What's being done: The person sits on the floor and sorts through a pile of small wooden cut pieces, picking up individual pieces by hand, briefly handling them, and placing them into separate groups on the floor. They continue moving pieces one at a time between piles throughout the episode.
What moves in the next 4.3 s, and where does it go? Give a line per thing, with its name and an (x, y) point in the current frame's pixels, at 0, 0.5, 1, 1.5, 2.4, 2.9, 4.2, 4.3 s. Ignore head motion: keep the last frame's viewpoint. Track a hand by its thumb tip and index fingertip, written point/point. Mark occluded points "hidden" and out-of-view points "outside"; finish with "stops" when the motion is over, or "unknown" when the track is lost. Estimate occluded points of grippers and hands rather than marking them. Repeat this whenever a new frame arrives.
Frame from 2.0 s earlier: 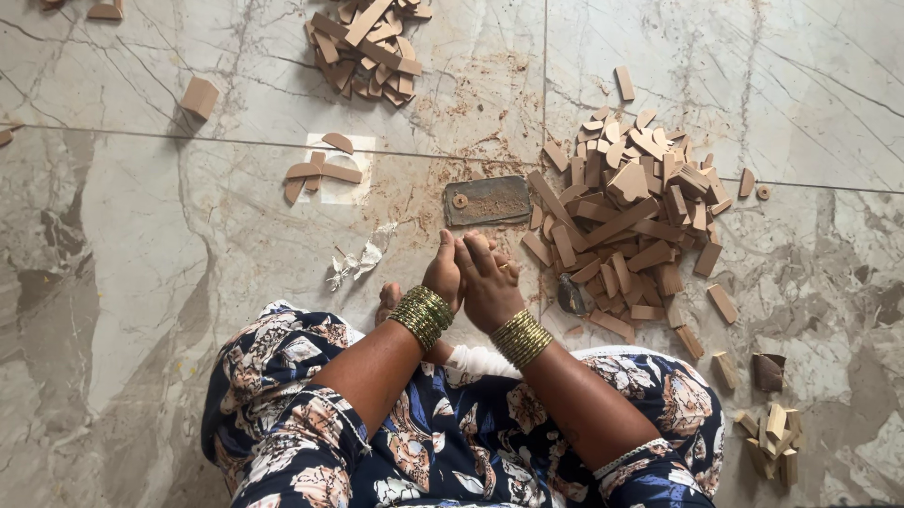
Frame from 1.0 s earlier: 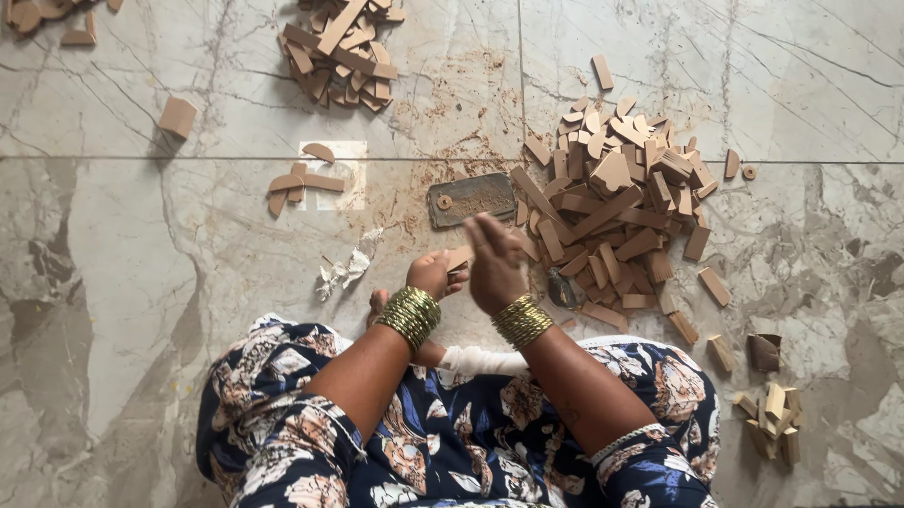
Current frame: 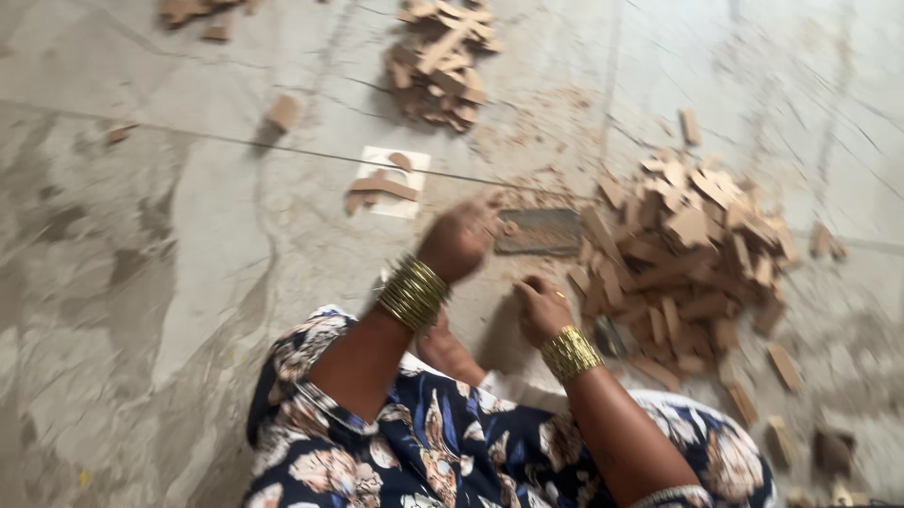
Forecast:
flat wooden piece with a curved end: (366, 185) (415, 211) (463, 237) (509, 261) (520, 276) (526, 285) (521, 284) (542, 287)
left hand: (487, 226)/(494, 193) (376, 198)/(368, 182) (410, 160)/(398, 139) (488, 235)/(524, 268) (502, 264)/(526, 264) (511, 268)/(530, 278) (521, 271)/(516, 277) (539, 282)/(536, 275)
right hand: (527, 307)/(516, 287) (526, 311)/(522, 303) (530, 307)/(521, 292) (553, 277)/(555, 244) (495, 309)/(496, 266) (553, 258)/(546, 246) (502, 300)/(497, 311) (489, 311)/(487, 313)

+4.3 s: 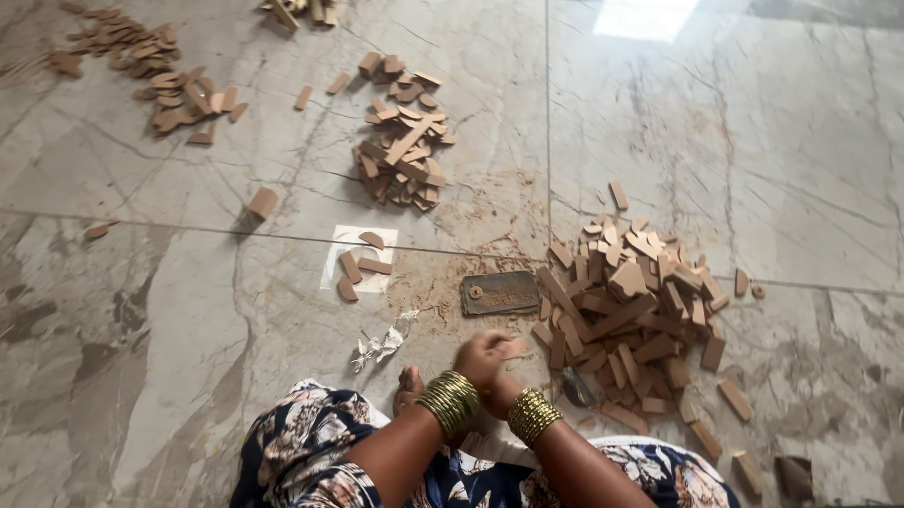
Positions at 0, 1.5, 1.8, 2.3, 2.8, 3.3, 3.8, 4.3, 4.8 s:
short rounded wooden slat: (346, 289) hidden (463, 288) (473, 321) (483, 351) (498, 354) (501, 350) (499, 339) (488, 326)
small dark piece of sandpaper: hidden (489, 368) (539, 326) (500, 344) hidden hidden hidden hidden hidden
left hand: (507, 343)/(505, 337) (396, 264)/(391, 261) (461, 294)/(460, 282) (482, 352)/(488, 355) (490, 359)/(494, 361) (498, 362)/(492, 348) (499, 355)/(497, 348) (490, 339)/(494, 337) (482, 327)/(482, 321)
right hand: (463, 376)/(461, 378) (473, 372)/(472, 359) (526, 338)/(526, 311) (507, 365)/(482, 340) (506, 378)/(486, 343) (522, 361)/(526, 320) (530, 363)/(511, 327) (523, 370)/(510, 333) (507, 355)/(513, 328)

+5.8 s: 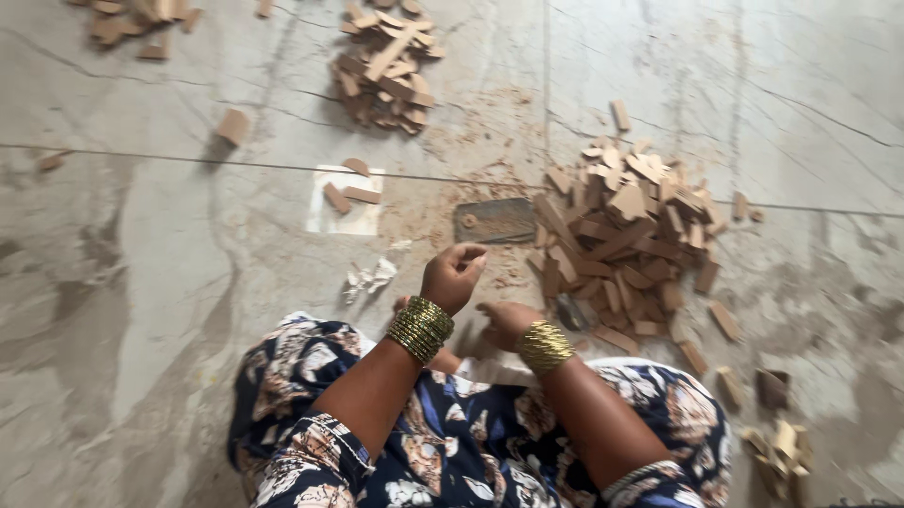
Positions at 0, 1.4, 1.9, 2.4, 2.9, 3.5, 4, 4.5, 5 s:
flat wooden slat: (336, 198) hidden (464, 271) (475, 285) (471, 286) (472, 283) (489, 278) (494, 275) (493, 287)
left hand: (483, 258)/(484, 248) (362, 189)/(358, 182) (434, 235)/(477, 256) (442, 245)/(489, 271) (436, 248)/(481, 274) (439, 247)/(484, 270) (482, 265)/(494, 267) (489, 262)/(493, 272) (494, 274)/(492, 288)
right hand: (487, 332)/(479, 307) (485, 310)/(481, 289) (486, 289)/(480, 255) (510, 281)/(507, 248) (498, 284)/(492, 252) (505, 285)/(503, 244) (508, 287)/(513, 246) (506, 292)/(497, 259) (501, 296)/(485, 264)

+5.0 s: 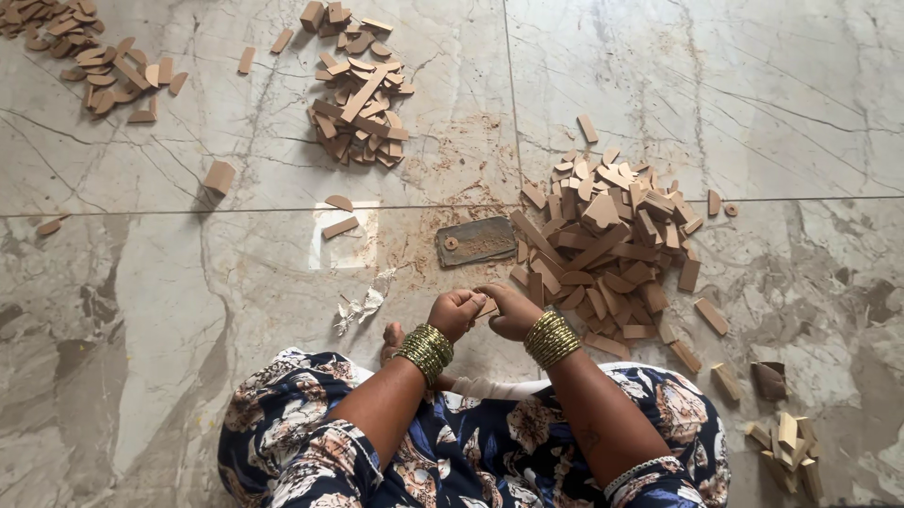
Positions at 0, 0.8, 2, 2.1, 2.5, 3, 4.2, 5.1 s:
flat wooden slat: (483, 306) hidden hidden hidden (454, 302) (459, 308) (468, 300) (470, 295)
left hand: (484, 294)/(484, 308) (473, 284)/(482, 298) (420, 268)/(462, 280) (432, 271)/(464, 297) (417, 267)/(465, 287) (435, 273)/(463, 295) (455, 269)/(472, 274) (460, 273)/(473, 272)
right hand: (493, 314)/(474, 285) (485, 311)/(472, 276) (466, 331)/(449, 296) (475, 327)/(452, 293) (465, 337)/(448, 300) (481, 309)/(470, 278) (488, 293)/(478, 268) (495, 297)/(484, 264)

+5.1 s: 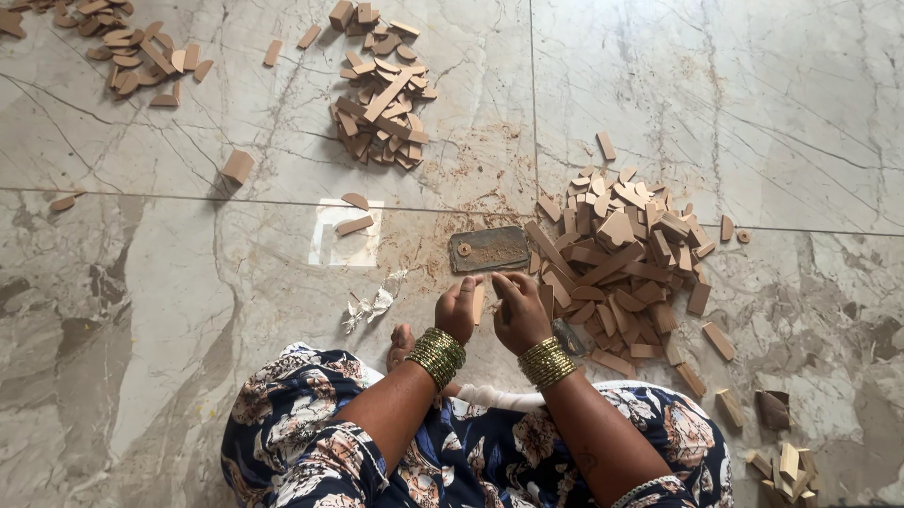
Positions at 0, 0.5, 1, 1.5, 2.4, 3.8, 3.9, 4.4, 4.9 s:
left hand: (469, 279)/(482, 279) (454, 275)/(473, 277) (448, 277)/(480, 285) (449, 278)/(495, 296) (454, 287)/(487, 310) outside outside (405, 273)/(405, 259) (366, 256)/(353, 235)
right hand: (503, 306)/(495, 273) (485, 309)/(470, 294) (483, 315)/(468, 290) (472, 322)/(464, 291) (469, 331)/(475, 290) (486, 349)/(473, 316) (492, 348)/(476, 312) (502, 354)/(486, 316) (494, 351)/(481, 316)

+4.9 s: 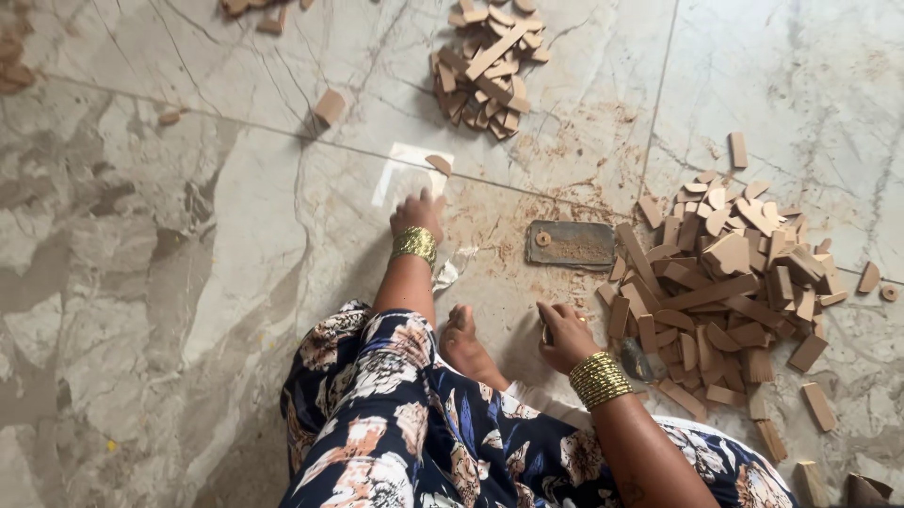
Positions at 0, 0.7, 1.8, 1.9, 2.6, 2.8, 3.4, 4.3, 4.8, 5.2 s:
flat oblong wooden slat: hidden hidden (501, 281) (515, 287) (534, 312) (539, 317) (537, 296) (536, 291) hidden hidden
small dark piece of sandpaper: (547, 332) (530, 314) hidden hidden hidden hidden hidden hidden hidden hidden
left hand: (435, 217)/(426, 192) (432, 210)/(426, 196) (488, 247)/(517, 264) (496, 244)/(529, 271) (502, 265)/(539, 293) (512, 266)/(551, 306) (515, 264)/(542, 286) (526, 272)/(517, 238) (479, 249)/(515, 264) (478, 246)/(526, 265)
right hand: (546, 342)/(540, 303) (532, 328)/(525, 291) (537, 311)/(543, 271) (544, 304)/(546, 266) (534, 319)/(528, 283) (554, 318)/(567, 274) (568, 310)/(576, 270) (557, 317)/(553, 274) (525, 322)/(516, 289) (519, 317)/(516, 293)

